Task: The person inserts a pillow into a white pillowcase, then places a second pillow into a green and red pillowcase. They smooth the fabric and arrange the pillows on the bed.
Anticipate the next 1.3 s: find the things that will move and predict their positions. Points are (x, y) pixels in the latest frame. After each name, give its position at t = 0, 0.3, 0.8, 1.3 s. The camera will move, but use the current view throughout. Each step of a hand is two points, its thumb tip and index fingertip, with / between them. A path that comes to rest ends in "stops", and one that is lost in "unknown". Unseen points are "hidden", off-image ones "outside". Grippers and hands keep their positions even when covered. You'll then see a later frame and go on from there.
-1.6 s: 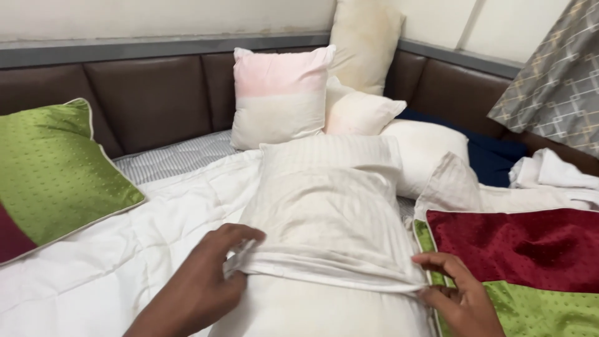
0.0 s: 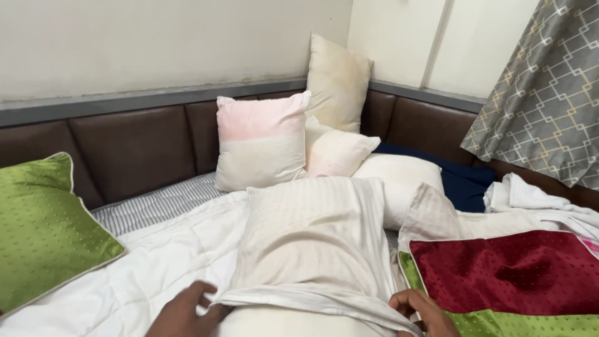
white striped pillowcase: (314, 249) (310, 256) (315, 249) (300, 254)
left hand: (222, 309)/(212, 294) outside/(224, 310) (231, 326)/(236, 305) (226, 305)/(228, 291)
right hand: (401, 329)/(396, 308) outside/(389, 306) (431, 325)/(419, 303) unknown

